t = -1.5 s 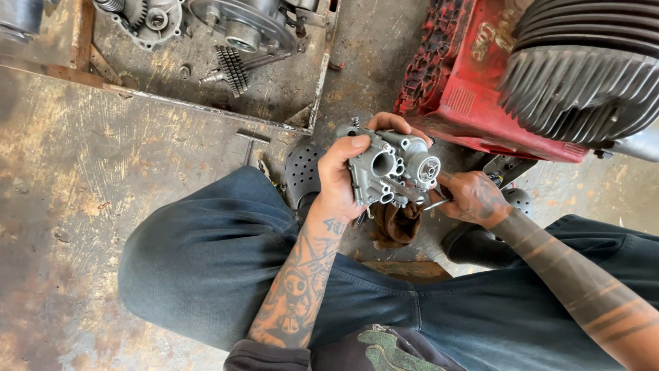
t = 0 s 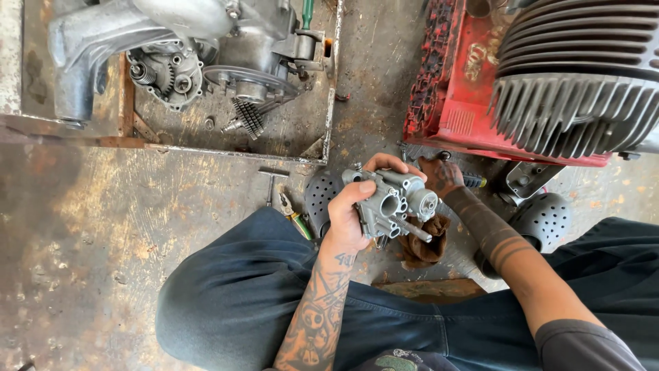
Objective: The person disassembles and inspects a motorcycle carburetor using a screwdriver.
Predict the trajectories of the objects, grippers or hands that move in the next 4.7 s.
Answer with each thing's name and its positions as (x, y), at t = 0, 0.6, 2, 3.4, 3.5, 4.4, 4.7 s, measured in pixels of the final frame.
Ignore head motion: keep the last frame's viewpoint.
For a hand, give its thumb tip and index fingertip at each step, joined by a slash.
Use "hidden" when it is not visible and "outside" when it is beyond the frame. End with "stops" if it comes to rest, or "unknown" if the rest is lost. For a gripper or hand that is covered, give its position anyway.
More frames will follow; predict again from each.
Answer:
grey metal carburetor: (391, 203) (415, 193) (601, 269) (553, 246) (555, 247) (574, 265) (588, 276)
flathead screwdriver with black and yellow handle: (468, 180) hidden outside (641, 308) (643, 310) (648, 318) outside
left hand: (370, 182)/(402, 169) (394, 173)/(432, 156) (566, 248)/(631, 228) (528, 203)/(617, 220) (524, 197)/(618, 219) (591, 271)/(647, 244) (593, 276)/(647, 256)
right hand: (419, 169)/(420, 160) (417, 177)/(412, 162) (585, 305)/(647, 239) (557, 285)/(615, 246) (560, 288)/(616, 248) (571, 285)/(626, 267) (595, 296)/(616, 295)

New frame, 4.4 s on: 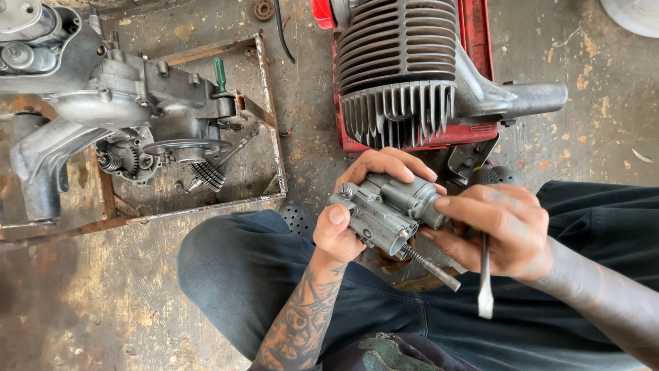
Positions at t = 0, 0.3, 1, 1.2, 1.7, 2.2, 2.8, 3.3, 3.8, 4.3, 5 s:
left hand: (346, 210)/(407, 182) (348, 213)/(411, 190) (344, 201)/(416, 198) (344, 201)/(416, 198) (346, 202)/(417, 198) (344, 201)/(415, 195) (346, 199)/(415, 194) (343, 196)/(414, 193) (342, 196)/(413, 190) (343, 195)/(414, 192) (343, 183)/(408, 178)
right hand: (430, 229)/(444, 203) (429, 232)/(430, 225) (432, 245)/(433, 227) (431, 246)/(436, 227) (430, 244)/(443, 225) (432, 245)/(446, 222) (431, 243)/(447, 218) (429, 241)/(447, 217) (428, 239)/(446, 215) (428, 240)/(446, 215) (426, 230)/(446, 196)

